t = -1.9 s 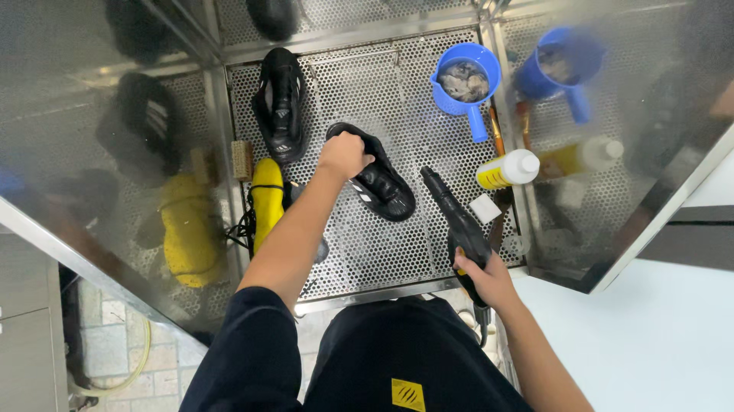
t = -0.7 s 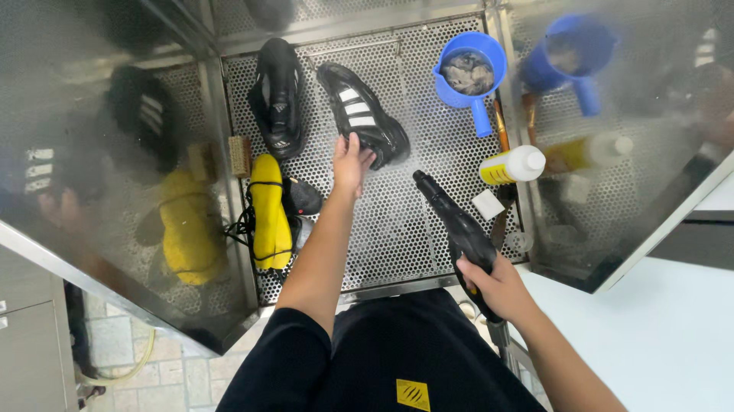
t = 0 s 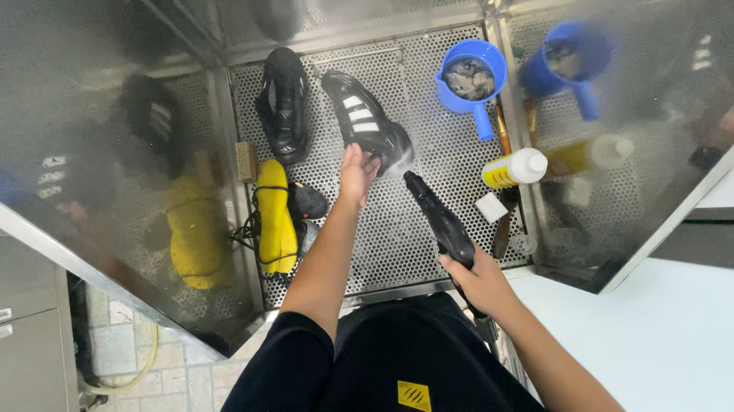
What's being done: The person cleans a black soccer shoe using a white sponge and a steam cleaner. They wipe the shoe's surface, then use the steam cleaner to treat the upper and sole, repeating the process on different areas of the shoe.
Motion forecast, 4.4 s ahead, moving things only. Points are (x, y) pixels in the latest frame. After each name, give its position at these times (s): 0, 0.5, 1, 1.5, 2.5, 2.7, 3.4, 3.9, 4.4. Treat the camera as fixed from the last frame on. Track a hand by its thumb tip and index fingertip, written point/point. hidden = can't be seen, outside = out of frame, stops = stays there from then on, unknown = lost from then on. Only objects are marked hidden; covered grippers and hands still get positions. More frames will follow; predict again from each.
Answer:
black soccer shoe with white stripes: (367, 121) (366, 119) (359, 119) (355, 132) (373, 138) (367, 146) (365, 167) (365, 162) (370, 166)
black steam cleaner gun: (450, 232) (439, 233) (474, 230) (468, 228) (477, 233) (468, 228) (437, 228) (429, 213) (425, 205)
left hand: (354, 147)/(353, 146) (345, 145)/(361, 143) (381, 149)/(364, 126) (367, 132)/(355, 139) (365, 78)/(347, 82) (341, 90)/(343, 101) (334, 113)/(322, 102) (312, 97)/(337, 94) (309, 105)/(331, 101)
right hand: (443, 260)/(448, 259) (436, 267)/(440, 259) (470, 263)/(468, 260) (466, 262)/(463, 259) (472, 270)/(469, 267) (463, 266)/(461, 262) (434, 257)/(437, 260) (422, 240)/(431, 249) (416, 235)/(422, 247)

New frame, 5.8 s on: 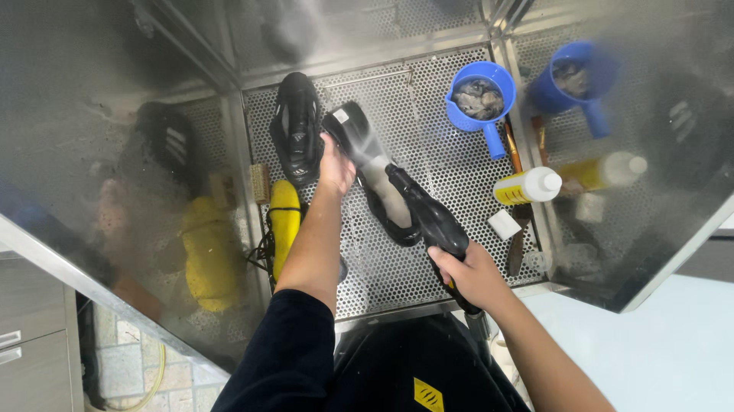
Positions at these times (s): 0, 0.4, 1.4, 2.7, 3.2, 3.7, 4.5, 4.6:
black soccer shoe with white stripes: (383, 187) (383, 186) (384, 187) (388, 109) (363, 144) (362, 195) (355, 152) (356, 150)
black steam cleaner gun: (440, 228) (438, 225) (471, 244) (477, 255) (480, 247) (481, 245) (473, 247) (467, 248)
left hand: (321, 133)/(347, 125) (331, 134)/(351, 126) (367, 145)/(345, 142) (394, 139)/(402, 121) (355, 162)/(324, 154) (349, 236)/(365, 241) (362, 171)/(351, 139) (370, 167)/(354, 140)
right hand: (432, 250)/(439, 263) (431, 250)/(436, 263) (466, 274)/(464, 268) (471, 281)/(475, 279) (475, 274)/(475, 273) (476, 273)/(475, 270) (466, 273)/(468, 275) (462, 274)/(467, 279)

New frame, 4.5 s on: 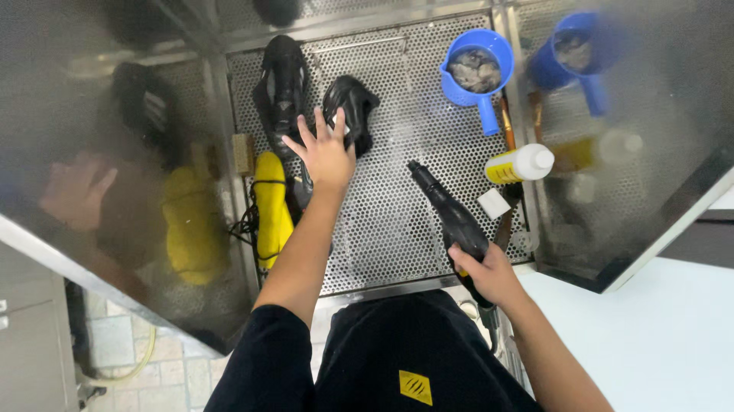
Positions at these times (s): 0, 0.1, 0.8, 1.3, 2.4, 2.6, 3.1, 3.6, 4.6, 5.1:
black soccer shoe with white stripes: (344, 124) (345, 122) (346, 127) (345, 125) (344, 123) (344, 123) (343, 124) (346, 122) (354, 140) (354, 144)
black steam cleaner gun: (461, 225) (455, 226) (427, 214) (430, 202) (428, 210) (427, 212) (430, 206) (430, 206) (435, 215) (432, 213)
right hand: (453, 251)/(455, 253) (448, 252)/(453, 257) (419, 234)/(427, 240) (421, 227)/(427, 227) (420, 237)/(425, 236) (420, 237)/(426, 238) (422, 227)/(429, 233) (422, 229)/(429, 238) (430, 239)/(430, 241) (425, 239)/(431, 242)

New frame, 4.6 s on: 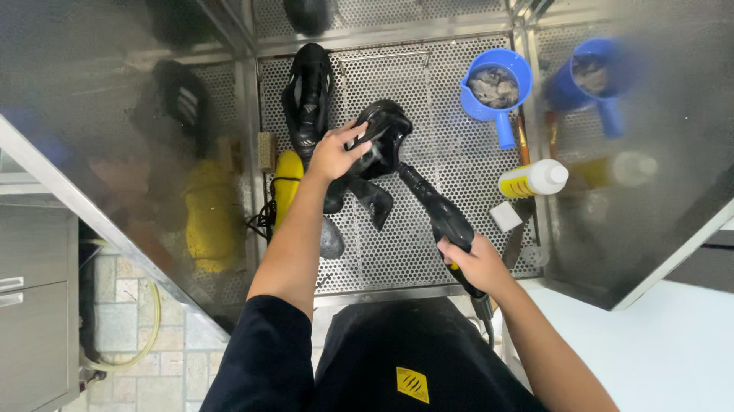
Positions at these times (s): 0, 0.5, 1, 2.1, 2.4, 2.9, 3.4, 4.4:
black soccer shoe with white stripes: (373, 147) (373, 150) (382, 148) (381, 146) (381, 145) (384, 145) (374, 144) (408, 103)
black steam cleaner gun: (448, 222) (446, 220) (436, 221) (439, 222) (440, 218) (438, 218) (459, 229) (483, 242)
left hand: (368, 147)/(363, 125) (365, 143)/(362, 127) (381, 153)/(374, 131) (387, 156)/(377, 132) (387, 156)/(378, 133) (388, 157)/(379, 133) (375, 144)/(369, 122) (388, 126)/(413, 106)
right hand: (442, 245)/(442, 247) (437, 245)/(443, 249) (429, 241)/(436, 251) (433, 240)/(437, 246) (433, 238)/(435, 244) (432, 239)/(437, 246) (454, 261)/(453, 254) (476, 269)/(478, 264)

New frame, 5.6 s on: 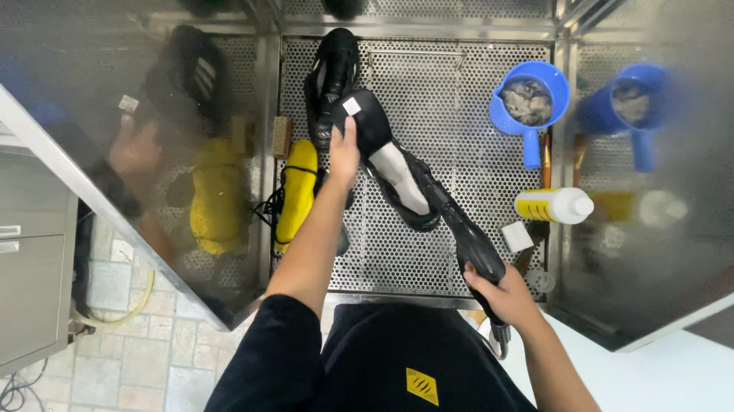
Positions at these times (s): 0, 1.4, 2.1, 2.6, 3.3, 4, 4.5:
black soccer shoe with white stripes: (392, 172) (406, 169) (405, 172) (406, 168) (414, 177) (412, 180) (415, 185)
left hand: (349, 118)/(347, 109) (357, 105)/(383, 104) (345, 108)/(380, 103) (354, 103)/(384, 101) (403, 172)/(403, 154) (401, 201)/(434, 171) (419, 224)/(434, 175)
right hand: (467, 277)/(468, 273) (455, 264)/(461, 274) (455, 264)/(460, 272) (458, 267)/(465, 281) (453, 254)/(455, 260) (464, 250)/(466, 254) (467, 255)/(466, 258)

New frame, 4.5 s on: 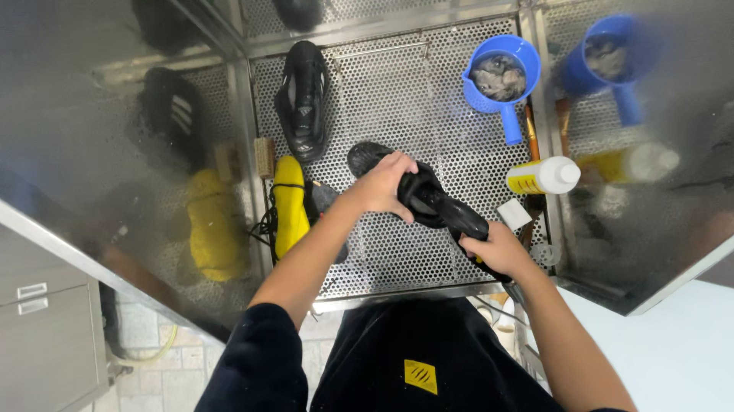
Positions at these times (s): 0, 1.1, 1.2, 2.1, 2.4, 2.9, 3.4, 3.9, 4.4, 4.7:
black soccer shoe with white stripes: (398, 184) (396, 180) (396, 180) (396, 181) (396, 180) (396, 180) (395, 180) (396, 180) (377, 147) (388, 148)
black steam cleaner gun: (461, 219) (461, 211) (462, 212) (459, 213) (461, 214) (461, 214) (460, 214) (458, 213) (493, 229) (491, 225)
left hand: (409, 222)/(415, 171) (397, 200)/(419, 164) (398, 201)/(419, 163) (400, 200)/(414, 164) (400, 199)/(414, 164) (400, 200)/(414, 163) (397, 202)/(413, 165) (401, 202)/(416, 161) (403, 155)/(360, 135) (391, 160)/(375, 116)
right hand: (463, 245)/(463, 247) (460, 233)/(466, 239) (460, 232)/(466, 238) (458, 234)/(462, 237) (458, 235)/(465, 240) (458, 235)/(462, 239) (457, 235)/(463, 239) (461, 241)/(461, 240) (490, 269)/(487, 254) (489, 261)/(485, 247)

